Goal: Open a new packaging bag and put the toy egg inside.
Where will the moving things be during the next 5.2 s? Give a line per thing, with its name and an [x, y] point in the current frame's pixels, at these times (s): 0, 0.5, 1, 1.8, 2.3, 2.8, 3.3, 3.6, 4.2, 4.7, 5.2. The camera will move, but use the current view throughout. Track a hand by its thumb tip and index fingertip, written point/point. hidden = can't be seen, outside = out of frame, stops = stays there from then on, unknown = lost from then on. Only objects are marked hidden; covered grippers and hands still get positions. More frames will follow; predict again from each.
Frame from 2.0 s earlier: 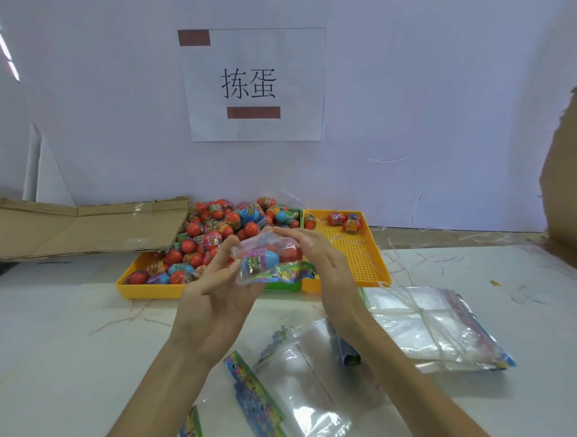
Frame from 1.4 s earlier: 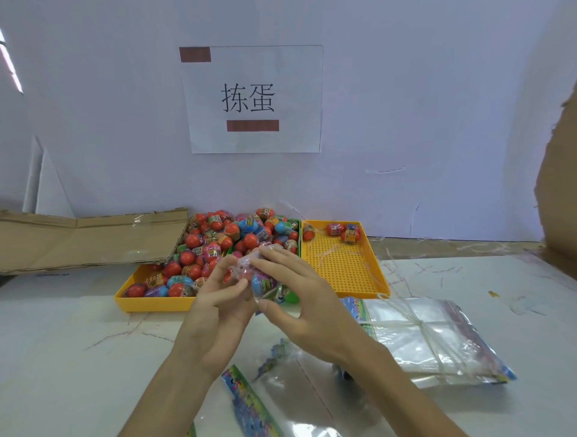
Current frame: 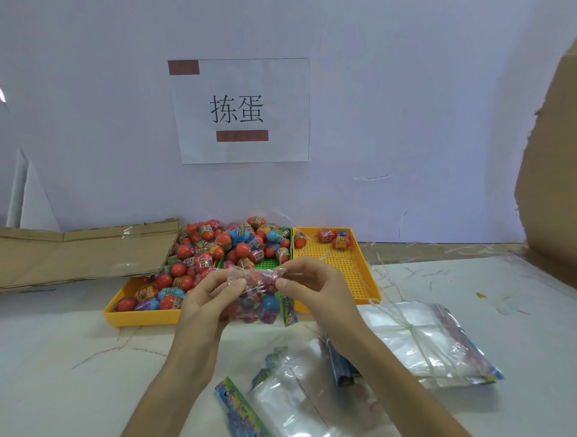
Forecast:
clear bag filled with toy eggs: [257, 295] [261, 296] [259, 296] [265, 301] [266, 313] [273, 311] [251, 308] [270, 288] [267, 289] [270, 303] [274, 301]
left hand: [244, 284]/[250, 278] [240, 280]/[248, 271] [239, 278]/[242, 273] [235, 275]/[240, 275] [238, 278]/[245, 279] [246, 277]/[250, 279] [229, 289]/[233, 286] [233, 268]/[268, 270] [250, 276]/[249, 269] [254, 283]/[262, 281] [255, 284]/[257, 268]
right hand: [275, 281]/[277, 275] [281, 273]/[281, 272] [282, 276]/[283, 271] [287, 271]/[289, 271] [279, 278]/[279, 285] [295, 269]/[294, 270] [278, 306]/[270, 297] [289, 270]/[296, 271] [287, 283]/[285, 259] [281, 276]/[285, 279] [288, 269]/[290, 271]

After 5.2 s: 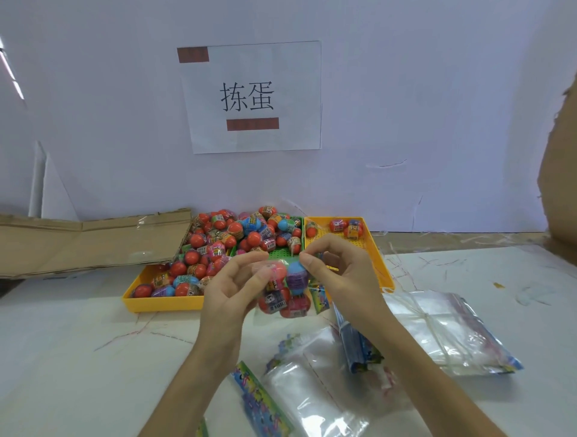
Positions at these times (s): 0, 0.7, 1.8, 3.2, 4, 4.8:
clear bag filled with toy eggs: [287, 288] [288, 299] [285, 321] [288, 262] [297, 289] [296, 252]
left hand: [268, 271]/[269, 256] [282, 275]/[278, 266] [255, 267]/[260, 279] [262, 263]/[287, 263] [285, 277]/[291, 275] [281, 277]/[285, 293]
right hand: [300, 257]/[303, 258] [292, 268]/[290, 269] [289, 284]/[289, 290] [310, 252]/[311, 237] [296, 266]/[305, 267] [320, 251]/[325, 245]

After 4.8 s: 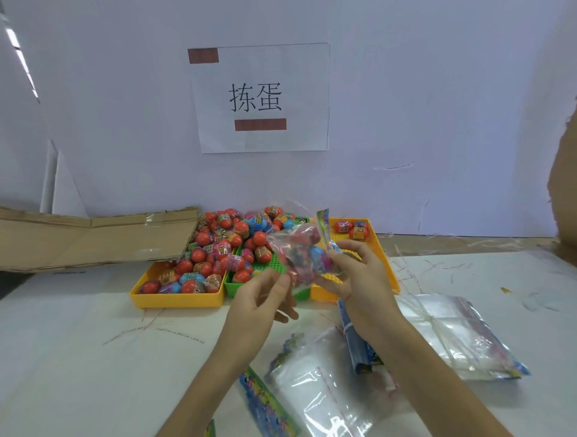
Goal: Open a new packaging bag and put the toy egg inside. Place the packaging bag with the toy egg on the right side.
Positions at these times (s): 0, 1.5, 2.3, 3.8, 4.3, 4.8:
clear bag filled with toy eggs: [302, 252] [295, 305] [366, 251] hidden hidden hidden
clear packaging bag with colorful header: [311, 384] [311, 384] [311, 384] [293, 334] [289, 309] [299, 308]
left hand: [287, 277]/[291, 292] [294, 284]/[300, 279] [277, 282]/[290, 284] [294, 315]/[301, 309] [282, 295]/[284, 262] [281, 288]/[289, 281]
right hand: [326, 252]/[331, 246] [308, 246]/[312, 269] [379, 231]/[381, 233] [294, 275]/[291, 281] [299, 272]/[302, 245] [303, 272]/[308, 232]

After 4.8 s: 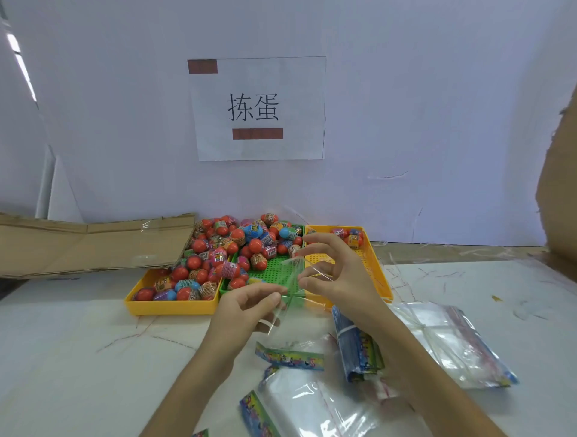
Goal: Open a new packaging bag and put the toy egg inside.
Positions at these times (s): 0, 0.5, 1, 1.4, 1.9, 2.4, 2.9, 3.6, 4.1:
clear packaging bag with colorful header: [293, 315] [281, 313] [278, 322] [273, 315] [270, 282] [261, 286] [257, 313] [256, 314] [235, 302]
left hand: [276, 295]/[284, 288] [262, 285]/[271, 283] [262, 287]/[271, 278] [260, 282]/[257, 270] [289, 299]/[284, 308] [268, 288]/[260, 315] [249, 295]/[242, 319] [244, 295]/[238, 314] [248, 298]/[237, 314]
right hand: [298, 280]/[303, 240] [293, 297]/[291, 259] [302, 277]/[296, 279] [296, 289]/[294, 288] [286, 286]/[291, 286] [300, 276]/[304, 272] [266, 329]/[252, 313] [264, 327]/[261, 336] [258, 339]/[244, 336]

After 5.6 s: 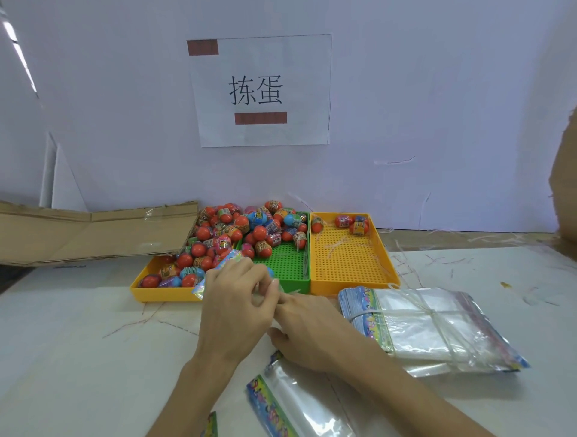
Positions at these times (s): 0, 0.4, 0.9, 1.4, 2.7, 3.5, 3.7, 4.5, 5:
clear packaging bag with colorful header: [245, 284] [249, 285] [253, 280] [253, 316] [232, 287] [245, 294] [244, 296] [249, 303] [253, 309]
blue toy egg: [265, 271] [265, 271] [265, 271] hidden [279, 237] [277, 284] [274, 286] [251, 323] [248, 321]
left hand: [274, 280]/[264, 295] [242, 269]/[236, 286] [241, 265]/[234, 285] [265, 285]/[263, 302] [247, 267]/[244, 283] [266, 276]/[265, 285] [262, 273]/[263, 282] [257, 270]/[268, 263] [261, 264]/[265, 258]
right hand: [271, 324]/[257, 301] [268, 298]/[260, 301] [270, 292]/[260, 292] [280, 303]/[267, 305] [276, 236]/[283, 232] [278, 285]/[268, 270] [267, 299]/[263, 273] [285, 296]/[282, 298] [260, 314]/[278, 294]

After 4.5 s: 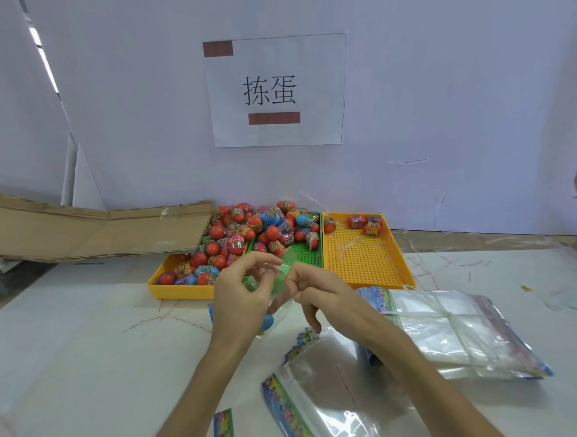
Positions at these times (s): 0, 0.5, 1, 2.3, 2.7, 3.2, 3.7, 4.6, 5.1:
clear packaging bag with colorful header: [264, 302] [268, 308] [286, 260] [273, 271] [208, 248] [233, 247] [261, 244] [281, 257] [284, 271]
blue toy egg: [265, 322] [263, 320] [287, 278] [279, 290] [215, 264] [236, 266] [259, 268] [283, 276] [289, 284]
red toy egg: hidden hidden hidden hidden [279, 271] [281, 265] [347, 213] [317, 236] [299, 257]
left hand: [271, 269]/[283, 263] [275, 263]/[280, 258] [282, 261]/[288, 259] [276, 262]/[281, 257] [207, 245]/[210, 240] [227, 247]/[231, 242] [248, 251]/[249, 245] [279, 261]/[284, 248] [287, 275]/[288, 260]
right hand: [300, 296]/[296, 298] [275, 314]/[293, 294] [307, 262]/[324, 265] [297, 272]/[307, 273] [322, 254]/[321, 249] [274, 261]/[280, 263] [353, 213]/[363, 206] [322, 239]/[329, 231] [307, 247]/[307, 251]

